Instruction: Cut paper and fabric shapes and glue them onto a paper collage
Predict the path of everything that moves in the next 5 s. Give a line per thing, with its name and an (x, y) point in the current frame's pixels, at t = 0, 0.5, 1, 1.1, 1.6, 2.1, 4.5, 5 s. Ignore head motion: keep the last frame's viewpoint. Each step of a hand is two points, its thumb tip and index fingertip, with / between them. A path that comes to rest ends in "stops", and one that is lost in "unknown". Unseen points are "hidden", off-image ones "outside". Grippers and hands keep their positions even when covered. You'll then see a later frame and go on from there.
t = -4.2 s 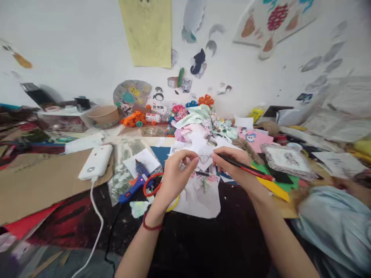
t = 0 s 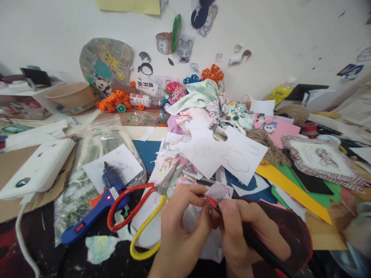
small white paper cutout with drawing: (217, 192) (216, 193) (215, 195) (216, 195) (232, 251) hidden (224, 118) (223, 115)
black and red pen: (250, 239) (258, 240) (265, 241) (288, 235) (219, 181) stops
left hand: (206, 207)/(205, 213) (205, 205)/(205, 211) (205, 205)/(205, 212) (205, 203)/(204, 209) (205, 268)/(197, 268) unknown

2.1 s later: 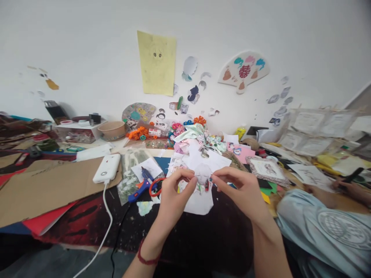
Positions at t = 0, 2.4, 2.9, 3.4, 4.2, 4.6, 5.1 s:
small white paper cutout with drawing: (203, 174) (205, 143) (205, 142) (197, 146) (194, 150) (194, 150) (191, 149)
right hand: (213, 178)/(213, 179) (209, 145)/(209, 146) (208, 145)/(209, 145) (201, 148)/(202, 148) (199, 151)/(199, 151) (198, 151)/(199, 151) (191, 157)/(192, 155)

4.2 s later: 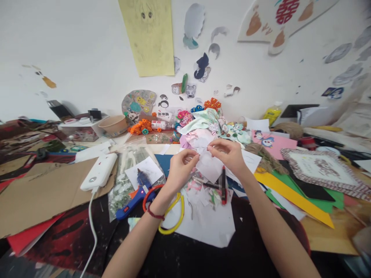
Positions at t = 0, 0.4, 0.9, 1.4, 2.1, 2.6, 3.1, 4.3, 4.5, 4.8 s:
small white paper cutout with drawing: (202, 148) (201, 148) (197, 146) (197, 147) (197, 146) (196, 146) (196, 147) (198, 153) stops
right hand: (209, 149)/(209, 148) (208, 149)/(208, 149) (196, 159)/(199, 154) (196, 157)/(200, 155) (197, 156)/(200, 156) (196, 156)/(200, 158) (199, 155)/(199, 157) (202, 151)/(203, 160) stops

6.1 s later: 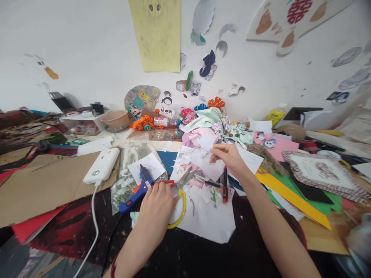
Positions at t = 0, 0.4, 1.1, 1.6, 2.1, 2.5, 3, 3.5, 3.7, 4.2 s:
small white paper cutout with drawing: (207, 142) (212, 140) (269, 85) (272, 85) (268, 86) stops
scissors with red and yellow handles: (178, 186) (176, 177) (196, 144) (212, 116) (215, 117) (216, 116) stops
left hand: (174, 197)/(168, 193) (171, 190)/(168, 182) unknown
right hand: (209, 150)/(210, 153) (216, 139)/(216, 143) (277, 84)/(271, 86) (282, 84)/(273, 81) (277, 87)/(268, 82) (276, 88)/(269, 83) (279, 86)/(271, 80) (278, 88)/(271, 80) (278, 88)/(269, 80) (276, 86)/(268, 78)

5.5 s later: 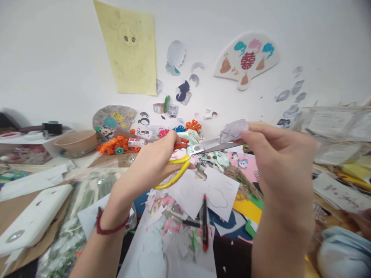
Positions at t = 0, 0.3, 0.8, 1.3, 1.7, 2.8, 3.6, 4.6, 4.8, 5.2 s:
small white paper cutout with drawing: (234, 130) (233, 130) (234, 131) (236, 130) (241, 127) (239, 116) (239, 114) hidden hidden (254, 116)
scissors with red and yellow handles: (189, 152) (189, 152) (189, 152) (188, 151) (177, 148) (199, 148) stops
left hand: (188, 160)/(176, 150) (188, 161)/(176, 151) (188, 160)/(176, 151) (186, 160)/(175, 149) (175, 159)/(166, 144) (216, 159)/(191, 138) (212, 156)/(191, 139) stops
right hand: (243, 133)/(234, 130) (243, 132)/(234, 127) (244, 133)/(234, 127) (245, 132)/(237, 126) (250, 130)/(242, 125) (244, 119)/(236, 111) (241, 120)/(227, 114) (245, 121)/(234, 114) (253, 120)/(241, 115) (260, 120)/(248, 118)

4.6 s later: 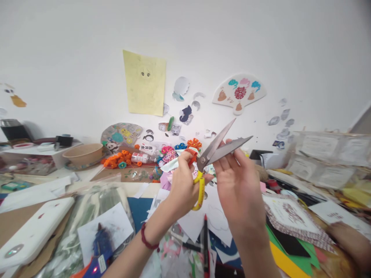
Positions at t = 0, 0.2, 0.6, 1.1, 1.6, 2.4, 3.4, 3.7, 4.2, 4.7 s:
small white paper cutout with drawing: hidden hidden (242, 144) (244, 144) (245, 145) (243, 146) (233, 147) (209, 159) (202, 165) (197, 159)
scissors with red and yellow handles: (201, 165) (201, 165) (202, 166) (203, 165) (203, 166) (203, 166) (183, 151) (175, 146) (180, 145) (174, 143)
left hand: (212, 172)/(194, 158) (212, 172)/(194, 157) (211, 172)/(195, 158) (211, 172)/(196, 157) (208, 173)/(196, 159) (205, 173)/(196, 160) (194, 155)/(186, 155) (197, 154)/(182, 150) (197, 158)/(180, 152) (190, 154)/(174, 150)
right hand: (237, 147)/(228, 142) (242, 147)/(232, 143) (247, 148)/(237, 146) (248, 149)/(239, 145) (247, 149)/(239, 146) (244, 150)/(238, 147) (240, 148)/(233, 150) (215, 158)/(210, 159) (207, 161)/(201, 157) (209, 159)/(208, 158)

